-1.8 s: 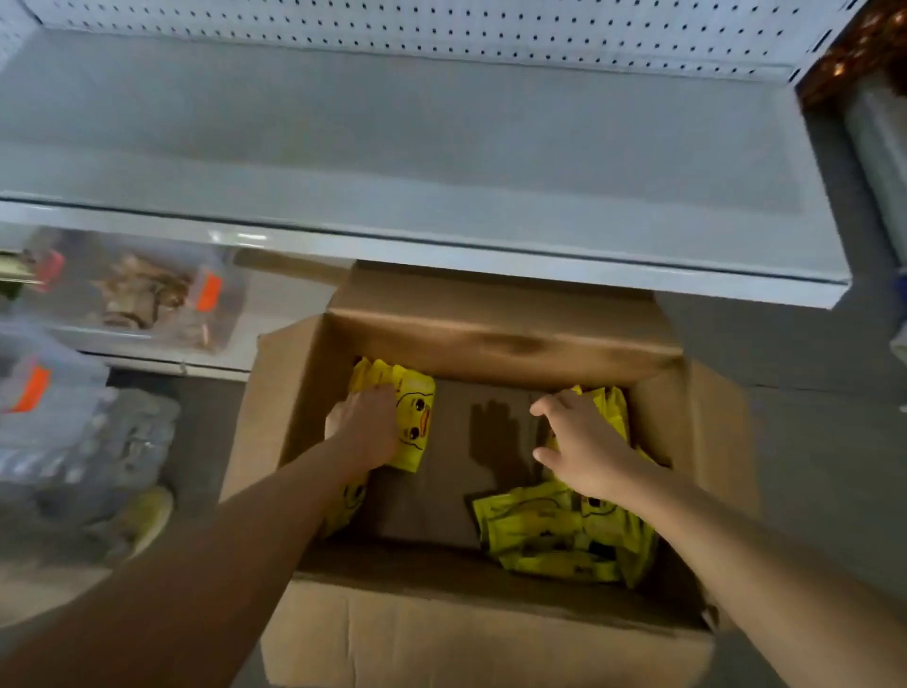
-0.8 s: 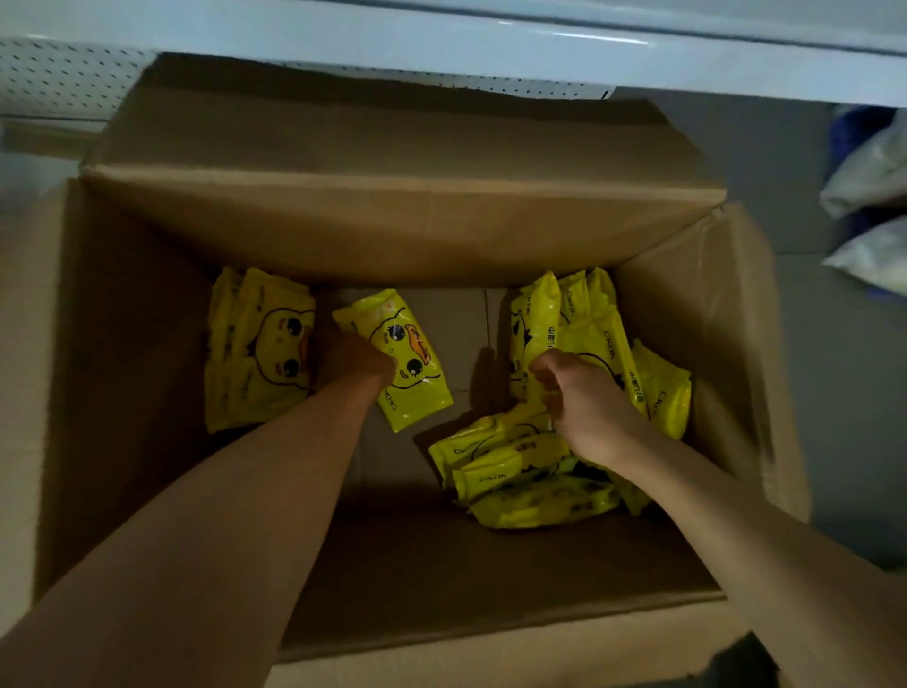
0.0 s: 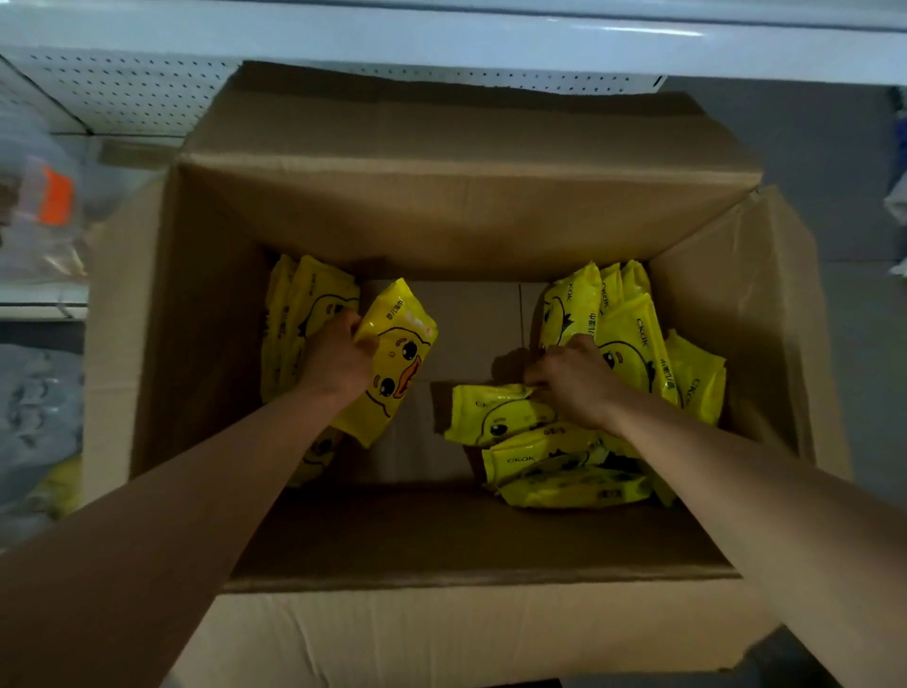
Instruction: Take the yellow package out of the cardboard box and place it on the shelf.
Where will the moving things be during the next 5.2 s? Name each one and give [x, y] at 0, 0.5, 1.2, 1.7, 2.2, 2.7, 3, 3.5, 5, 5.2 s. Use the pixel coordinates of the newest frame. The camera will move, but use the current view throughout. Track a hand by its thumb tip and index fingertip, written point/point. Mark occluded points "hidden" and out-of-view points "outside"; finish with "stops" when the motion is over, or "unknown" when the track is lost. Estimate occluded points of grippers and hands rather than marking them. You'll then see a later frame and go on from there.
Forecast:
yellow duck-print package: [385, 363] [328, 302] hidden hidden hidden hidden hidden hidden hidden hidden
yellow duck-print package: [499, 413] [551, 284] hidden hidden hidden hidden hidden hidden hidden hidden
left hand: [372, 329]/[374, 333] [294, 239]/[295, 237] unknown
right hand: [527, 385]/[521, 387] [608, 225]/[591, 258] unknown

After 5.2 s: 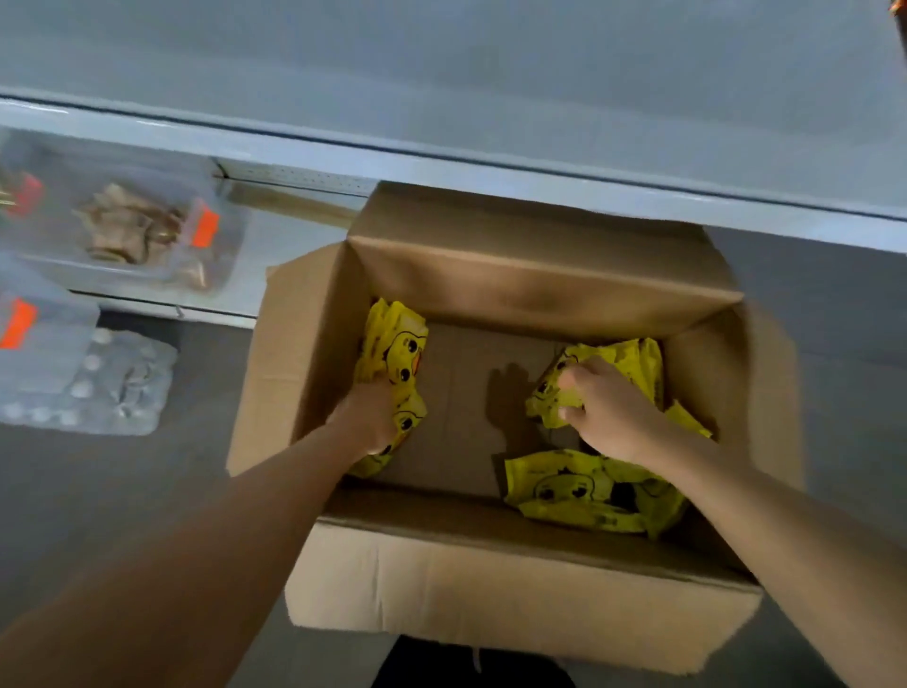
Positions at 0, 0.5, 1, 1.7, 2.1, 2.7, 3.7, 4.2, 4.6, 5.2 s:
yellow duck-print package: [397, 426] [416, 421] [440, 415] [428, 353] [441, 166] hidden hidden hidden hidden hidden
yellow duck-print package: [557, 479] [557, 479] [548, 478] [638, 368] outside hidden hidden hidden hidden hidden
left hand: [384, 424]/[383, 383] [395, 422]/[402, 397] [436, 398]/[432, 385] [408, 309]/[412, 304] [432, 74]/[418, 58] unknown
right hand: [558, 403]/[558, 380] [597, 448]/[576, 415] [568, 471]/[551, 454] [663, 343]/[651, 333] outside unknown

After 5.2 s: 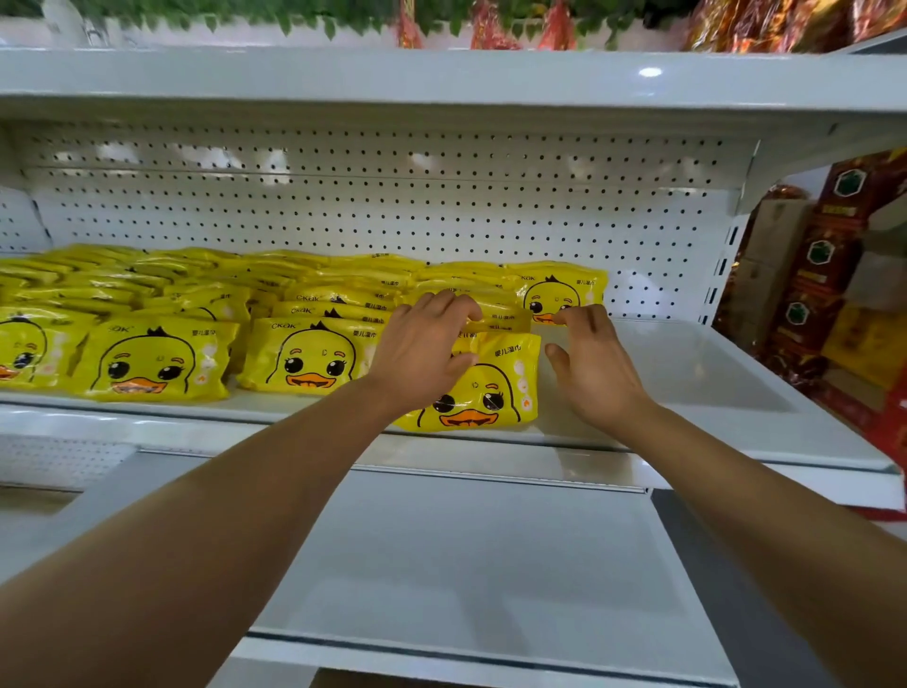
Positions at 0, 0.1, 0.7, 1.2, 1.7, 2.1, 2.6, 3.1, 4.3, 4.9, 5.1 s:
yellow duck-print package: [472, 383] [475, 390] [478, 398] [472, 401] [536, 388] [614, 358] [579, 313] [562, 305] [566, 311] stops
left hand: [476, 352]/[475, 313] [479, 355]/[474, 315] [476, 354]/[465, 330] [472, 346]/[460, 341] [539, 323]/[526, 324] [619, 293]/[604, 297] [584, 268]/[578, 270] [561, 270]/[562, 275] [483, 589]/[483, 534] outside outside
right hand: [552, 346]/[556, 317] [553, 347]/[558, 314] [565, 359]/[573, 324] [565, 357]/[574, 322] [645, 360]/[658, 321] [733, 350]/[749, 311] [674, 320]/[678, 290] [659, 322]/[660, 290] [582, 629]/[590, 533] outside outside

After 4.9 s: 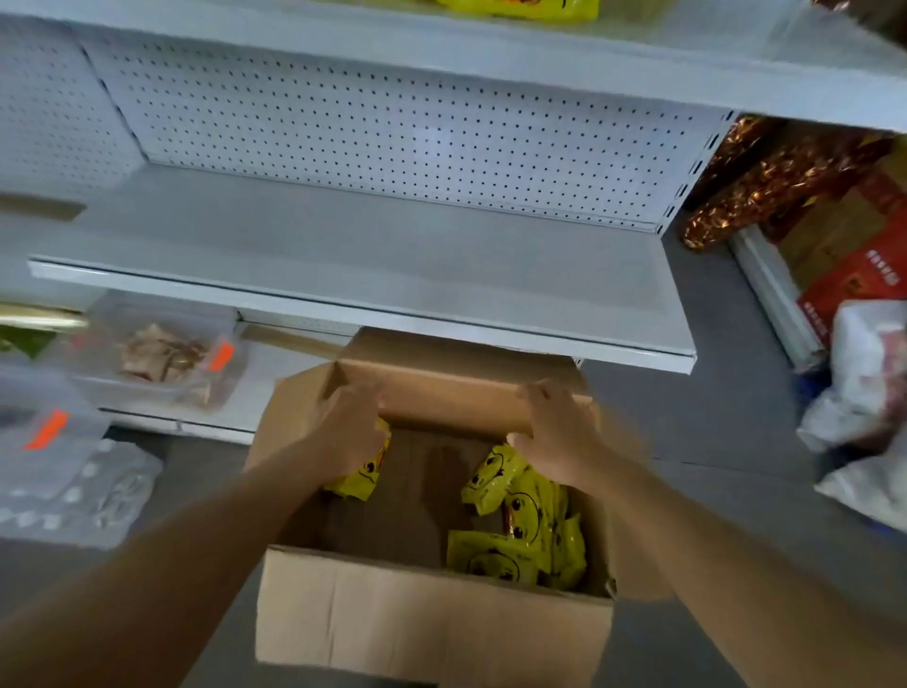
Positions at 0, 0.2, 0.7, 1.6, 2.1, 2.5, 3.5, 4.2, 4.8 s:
yellow duck-print package: [492, 478] [492, 478] [492, 469] [487, 464] [493, 463] [499, 427] [683, 32] outside outside
yellow duck-print package: [364, 471] [364, 471] [364, 471] [382, 397] [409, 431] [395, 405] [450, 38] outside outside
left hand: [383, 427]/[386, 399] [382, 458]/[385, 435] [373, 476]/[371, 452] [372, 461]/[357, 434] [393, 459]/[393, 452] [394, 424]/[396, 413] [436, 41]/[462, 28] outside outside
right hand: [508, 427]/[517, 384] [507, 452]/[518, 422] [491, 481]/[523, 476] [502, 467]/[508, 457] [507, 459]/[514, 451] [523, 423]/[522, 420] outside outside outside

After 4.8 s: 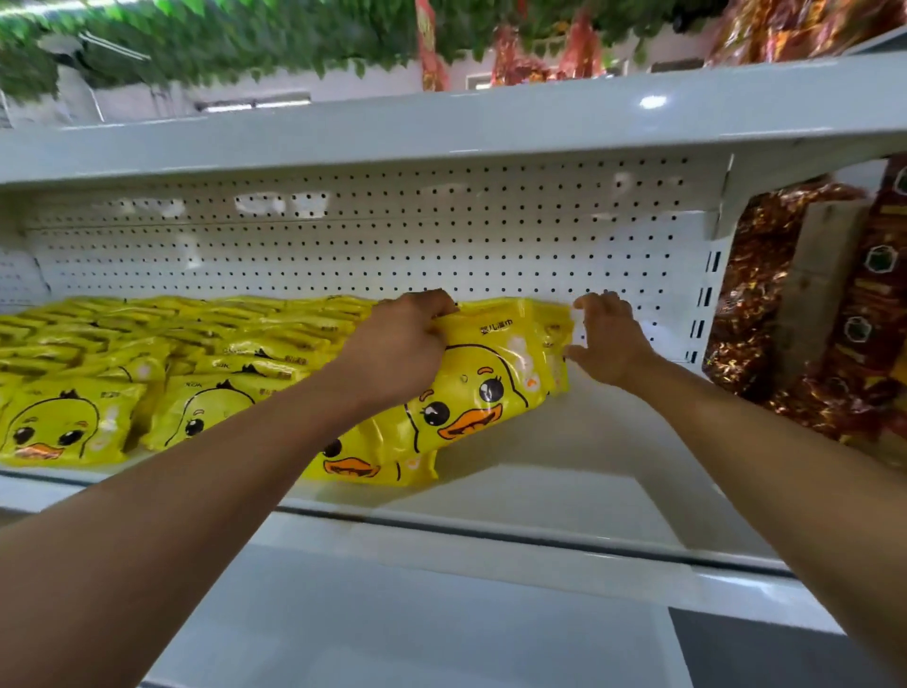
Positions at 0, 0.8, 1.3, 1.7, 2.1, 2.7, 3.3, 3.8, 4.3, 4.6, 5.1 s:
yellow duck-print package: [479, 376] [524, 380] [513, 377] stops
left hand: [432, 328]/[463, 325] [506, 343]/[533, 323] [492, 364]/[509, 314] [427, 484]/[441, 430] outside outside outside outside outside outside outside
right hand: [562, 346]/[579, 304] [615, 388]/[623, 341] [588, 417]/[593, 351] [497, 549]/[523, 451] outside outside outside outside outside outside outside

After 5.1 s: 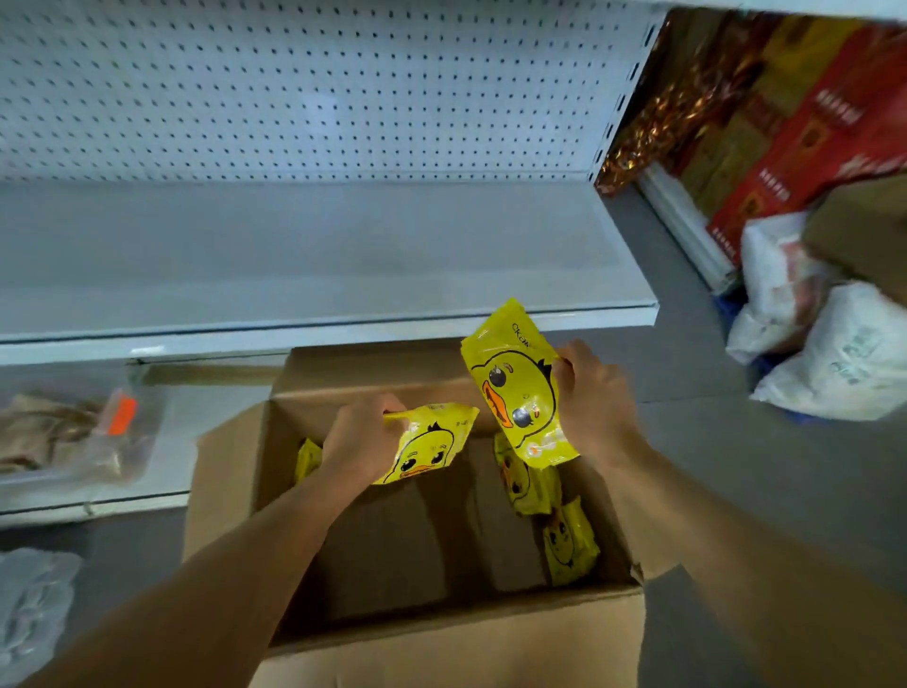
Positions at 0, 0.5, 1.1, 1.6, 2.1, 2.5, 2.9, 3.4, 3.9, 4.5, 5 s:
yellow duck-print package: [425, 443] [453, 212] outside outside outside outside outside outside outside hidden hidden
yellow duck-print package: [519, 383] [661, 75] outside outside outside outside outside hidden hidden hidden hidden
left hand: [405, 416]/[409, 412] [369, 153]/[394, 159] outside outside outside outside outside outside [349, 282]/[347, 253] [315, 484]/[303, 462] [335, 492]/[303, 465]
right hand: [553, 352]/[555, 363] outside/[740, 36] outside outside outside outside outside outside [487, 254]/[496, 195] [476, 436]/[481, 403] [515, 483]/[527, 447]

